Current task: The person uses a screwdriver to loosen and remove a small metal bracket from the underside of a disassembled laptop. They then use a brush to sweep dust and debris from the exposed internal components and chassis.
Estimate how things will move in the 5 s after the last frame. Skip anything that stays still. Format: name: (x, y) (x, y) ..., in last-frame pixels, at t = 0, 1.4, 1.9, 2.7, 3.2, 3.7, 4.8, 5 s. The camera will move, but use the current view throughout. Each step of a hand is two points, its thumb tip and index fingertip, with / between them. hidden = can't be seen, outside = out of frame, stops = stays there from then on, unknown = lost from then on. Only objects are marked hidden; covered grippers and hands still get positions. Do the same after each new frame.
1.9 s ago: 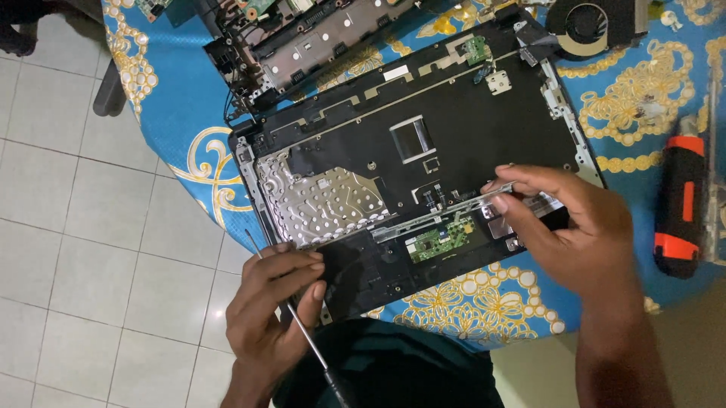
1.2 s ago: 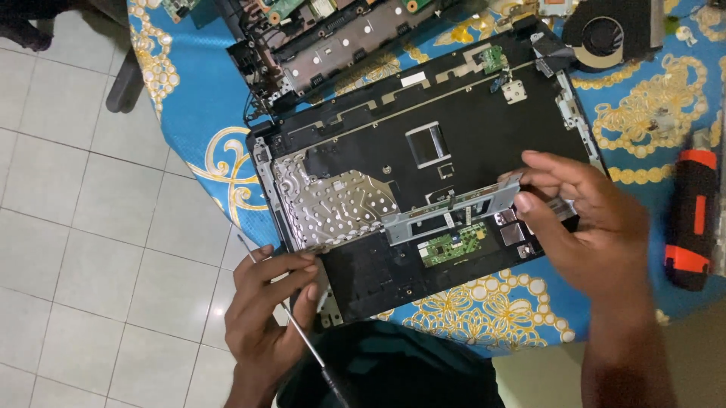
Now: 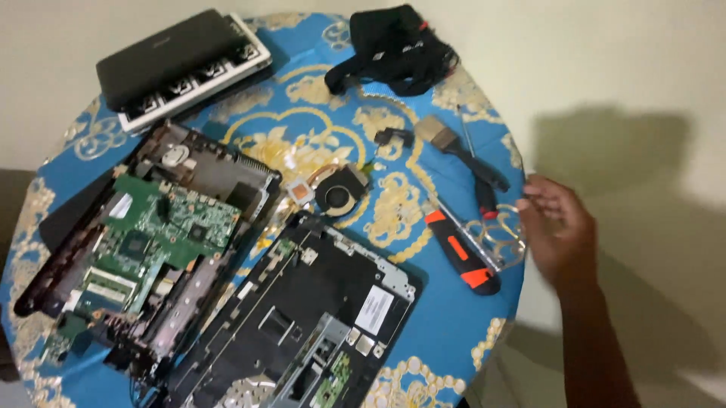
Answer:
paintbrush with black handle: (459, 151) hidden hidden (474, 165) (465, 158) hidden (360, 368) outside

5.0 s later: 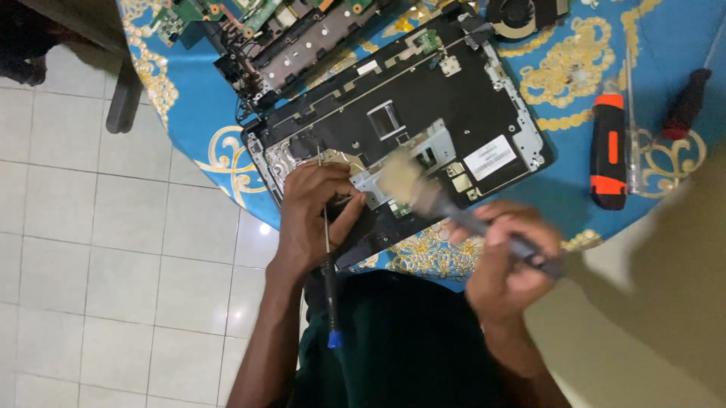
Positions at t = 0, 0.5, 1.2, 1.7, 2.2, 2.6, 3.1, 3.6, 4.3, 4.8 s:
paintbrush with black handle: (463, 219) (446, 225) (502, 195) (464, 211) (456, 209) (507, 189) (475, 210) (524, 204) (477, 262) (498, 233)
right hand: (498, 227)/(504, 220) (485, 232)/(488, 228) (530, 209)/(536, 207) (487, 231)/(492, 222) (483, 234)/(478, 224) (528, 215)/(522, 201) (492, 232)/(487, 223) (551, 220)/(547, 204) (510, 267)/(500, 265) (518, 263)/(506, 262)

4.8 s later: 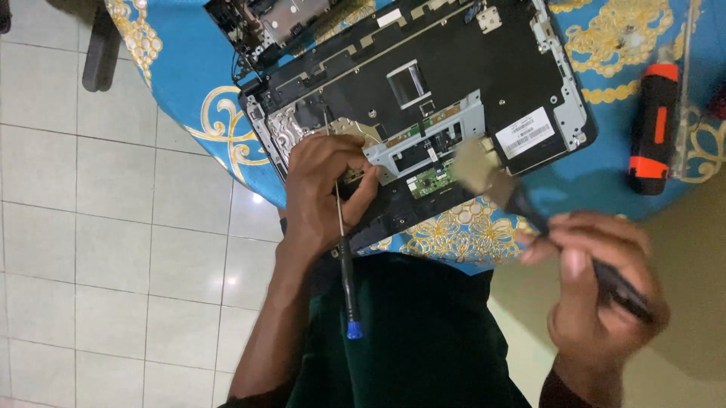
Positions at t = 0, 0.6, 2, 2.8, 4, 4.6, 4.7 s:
black screwdriver with blue cap: (340, 226) (332, 226) (333, 228) (312, 221) (314, 221) (310, 218) (309, 218)
paintbrush with black handle: (539, 224) (440, 268) (430, 249) (406, 311) (431, 280) (369, 328) (390, 277)
right hand: (563, 261)/(546, 257) (474, 303)/(452, 298) (453, 299)/(432, 286) (442, 352)/(417, 336) (450, 312)/(434, 306) (384, 364)/(369, 359) (394, 335)/(379, 327)

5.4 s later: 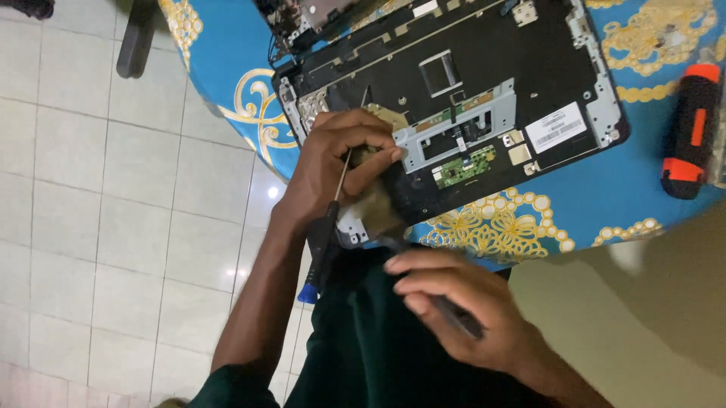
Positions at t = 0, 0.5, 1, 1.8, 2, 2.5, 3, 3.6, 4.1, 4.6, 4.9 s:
paintbrush with black handle: (406, 258) (363, 330) (403, 270) (604, 231) (551, 231) (709, 185) (636, 221) (714, 182) outside outside outside
right hand: (410, 311)/(396, 301) (378, 352)/(365, 344) (428, 307)/(406, 296) (654, 280)/(613, 251) (599, 266)/(568, 250) (723, 239)/(703, 210) (678, 255)/(649, 232) (721, 217)/(685, 195) outside outside outside

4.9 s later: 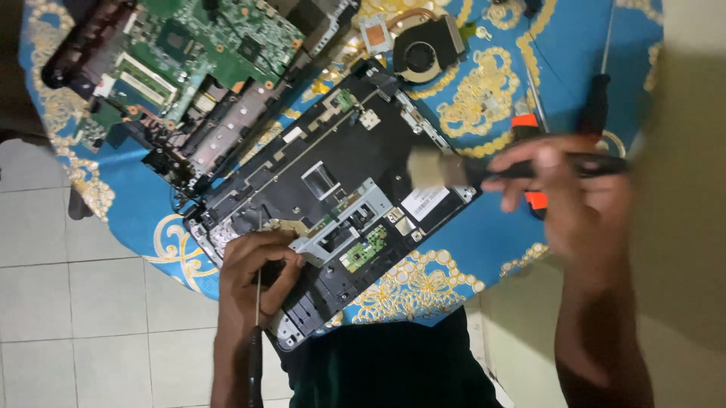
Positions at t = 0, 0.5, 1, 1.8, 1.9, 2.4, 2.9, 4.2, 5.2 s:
silver metal bracket: (344, 223) (342, 225) (338, 226) (334, 230) (337, 230) (331, 236) (329, 234) (340, 216) (337, 219)
black screwdriver with blue cap: (258, 317) (258, 322) (257, 322) (256, 325) (259, 322) (260, 323) (258, 321) (275, 323) (265, 317)
paintbrush with black handle: (510, 170) (463, 149) (482, 103) (394, 136) (396, 109) (276, 160) (265, 134) (124, 275) (358, 278)
left hand: (300, 258)/(300, 260) (300, 259)/(299, 258) (298, 261)/(297, 257) (299, 265)/(296, 263) (300, 266)/(297, 264) (297, 267)/(294, 265) (295, 265)/(295, 261) (293, 271)/(293, 252) (297, 260)/(295, 255)
right hand: (548, 148)/(521, 155) (489, 139)/(465, 139) (491, 113)/(465, 119) (407, 126)/(394, 126) (409, 105)/(398, 99) (289, 137)/(279, 128) (267, 133)/(250, 121) (113, 273)/(105, 267) (396, 285)/(385, 273)

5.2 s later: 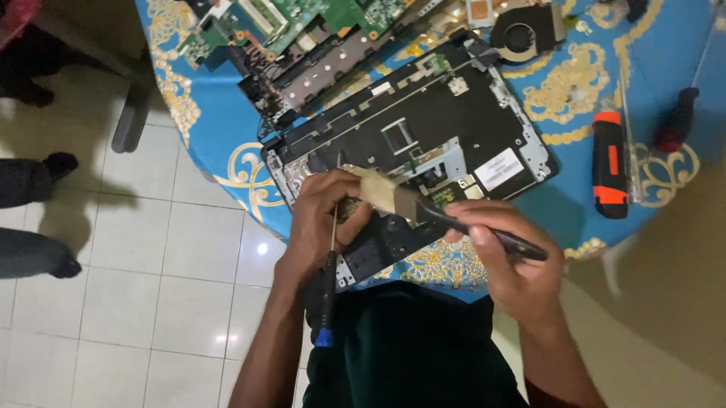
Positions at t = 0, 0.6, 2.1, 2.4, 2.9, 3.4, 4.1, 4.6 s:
silver metal bracket: (420, 170) (419, 177) (418, 177) (416, 178) (423, 189) (428, 205) stops
black screwdriver with blue cap: (332, 249) (337, 248) (336, 245) (334, 247) (336, 259) (347, 283) stops
paintbrush with black handle: (446, 219) (547, 195) (476, 257) (521, 242) (603, 207) (499, 128) (485, 117) (471, 136)
left hand: (373, 202)/(371, 198) (372, 195)/(370, 199) (371, 195)/(368, 195) (369, 192)/(365, 195) (373, 206)/(371, 208) (379, 228)/(379, 229) stops
right hand: (485, 230)/(474, 218) (567, 229)/(562, 208) (516, 287)/(500, 281) (532, 272)/(518, 265) (653, 230)/(627, 211) (487, 130)/(474, 126) (489, 126)/(469, 116) (478, 134)/(459, 132)

